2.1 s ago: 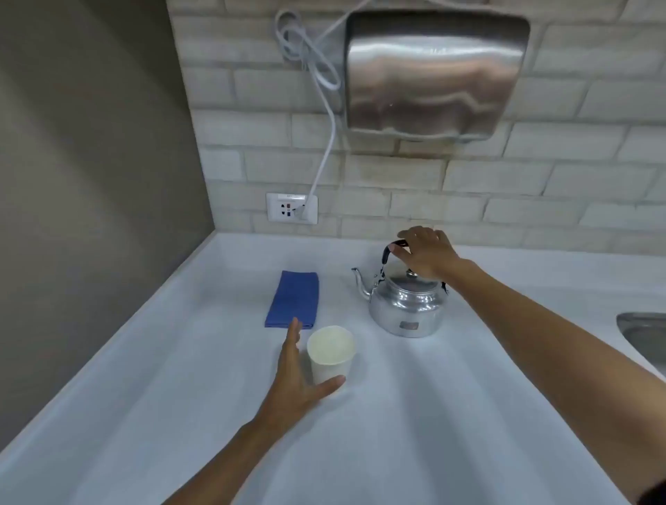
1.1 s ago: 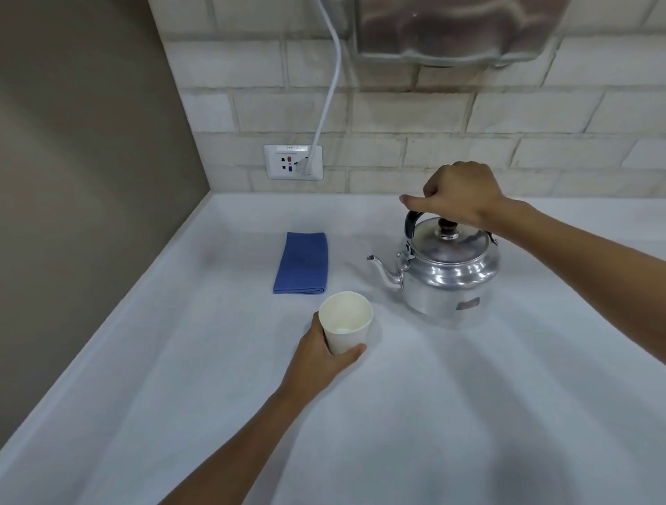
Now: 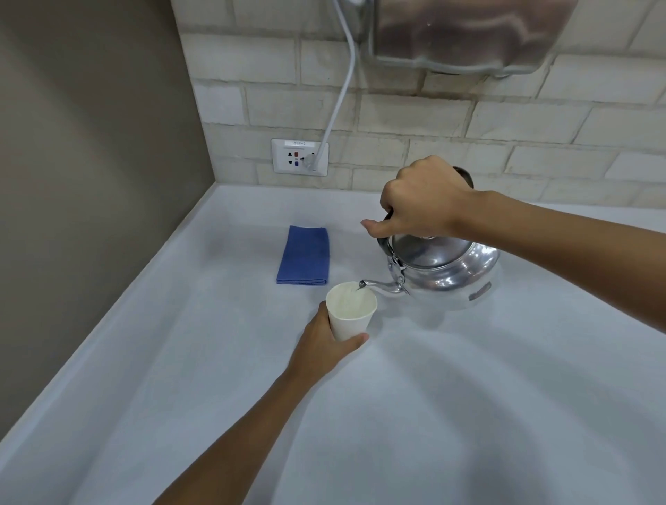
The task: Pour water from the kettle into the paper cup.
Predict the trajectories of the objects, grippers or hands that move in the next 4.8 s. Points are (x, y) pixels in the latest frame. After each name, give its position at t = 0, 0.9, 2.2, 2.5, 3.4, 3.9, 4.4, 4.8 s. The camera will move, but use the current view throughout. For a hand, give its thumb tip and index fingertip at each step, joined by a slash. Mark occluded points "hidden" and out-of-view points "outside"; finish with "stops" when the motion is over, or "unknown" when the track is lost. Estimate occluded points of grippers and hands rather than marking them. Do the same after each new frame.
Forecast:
silver kettle with black handle: (447, 264) (455, 258) (465, 259) (465, 259) (469, 256) (466, 259) (460, 265) (453, 270)
right hand: (364, 218)/(417, 207) (367, 218)/(419, 203) (375, 217)/(427, 200) (373, 215)/(426, 200) (374, 212)/(427, 196) (373, 213)/(427, 198) (373, 219)/(425, 204) (380, 208)/(432, 203)

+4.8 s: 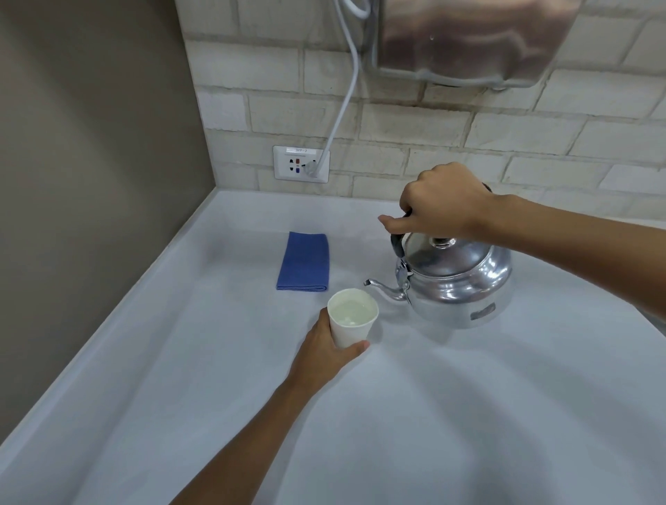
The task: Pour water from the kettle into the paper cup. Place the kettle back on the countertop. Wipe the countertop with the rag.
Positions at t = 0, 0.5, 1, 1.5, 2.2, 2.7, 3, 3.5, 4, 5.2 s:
silver kettle with black handle: (455, 278) (436, 272) (427, 264) stops
folded blue rag: (305, 261) (305, 261) (305, 261) (305, 261) (305, 261) (306, 264) (319, 270) (302, 281) (280, 349) (279, 384)
left hand: (371, 343)/(342, 307) (371, 343)/(343, 307) (371, 343)/(343, 305) (373, 342)/(347, 307) (288, 294)/(289, 283) (315, 259)/(306, 242) (333, 265)/(327, 249) (318, 275)/(315, 257) (301, 343)/(292, 310) (300, 377)/(286, 351)
right hand: (383, 216)/(435, 211) (419, 192)/(452, 205) (414, 191)/(440, 206) (411, 193)/(436, 210) (392, 327)/(400, 302) (390, 328)/(402, 298) (389, 327)/(400, 297) (388, 328)/(401, 298) stops

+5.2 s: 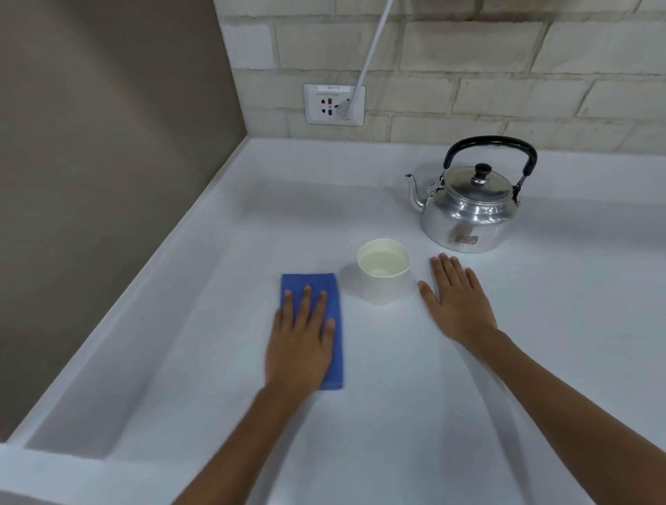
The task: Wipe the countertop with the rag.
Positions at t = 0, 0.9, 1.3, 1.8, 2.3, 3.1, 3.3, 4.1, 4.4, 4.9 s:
folded blue rag: (309, 329) (413, 390) (409, 389) (509, 385) (457, 318) (437, 291) (514, 313) (494, 353) (406, 389) (408, 391)
left hand: (329, 324)/(316, 298) (434, 381)/(419, 337) (324, 317)/(307, 285) (323, 318)/(307, 285) (329, 316)/(309, 292) (332, 318)/(309, 290) (332, 320)/(308, 290) (328, 324)/(307, 290) (323, 318)/(303, 286) (426, 360)/(408, 315)
right hand: (423, 284)/(438, 256) (447, 282)/(455, 257) (373, 349)/(402, 310) (481, 351)/(485, 323) (430, 307)/(421, 275) (411, 288)/(399, 258) (488, 302)/(478, 271) (458, 332)/(468, 296) (367, 361)/(376, 324) (452, 287)/(465, 264)

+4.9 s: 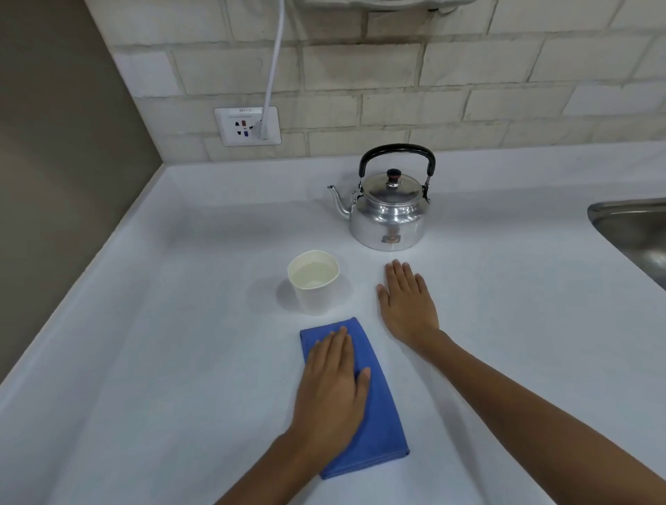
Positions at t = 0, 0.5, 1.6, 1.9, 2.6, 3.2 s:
folded blue rag: (351, 394) (323, 408) (260, 309) (232, 295) (283, 240) (284, 226)
left hand: (365, 360)/(344, 319) (353, 394)/(333, 367) (279, 293)/(275, 267) (250, 280)/(250, 253) (300, 228)/(296, 211) (303, 215)/(295, 198)

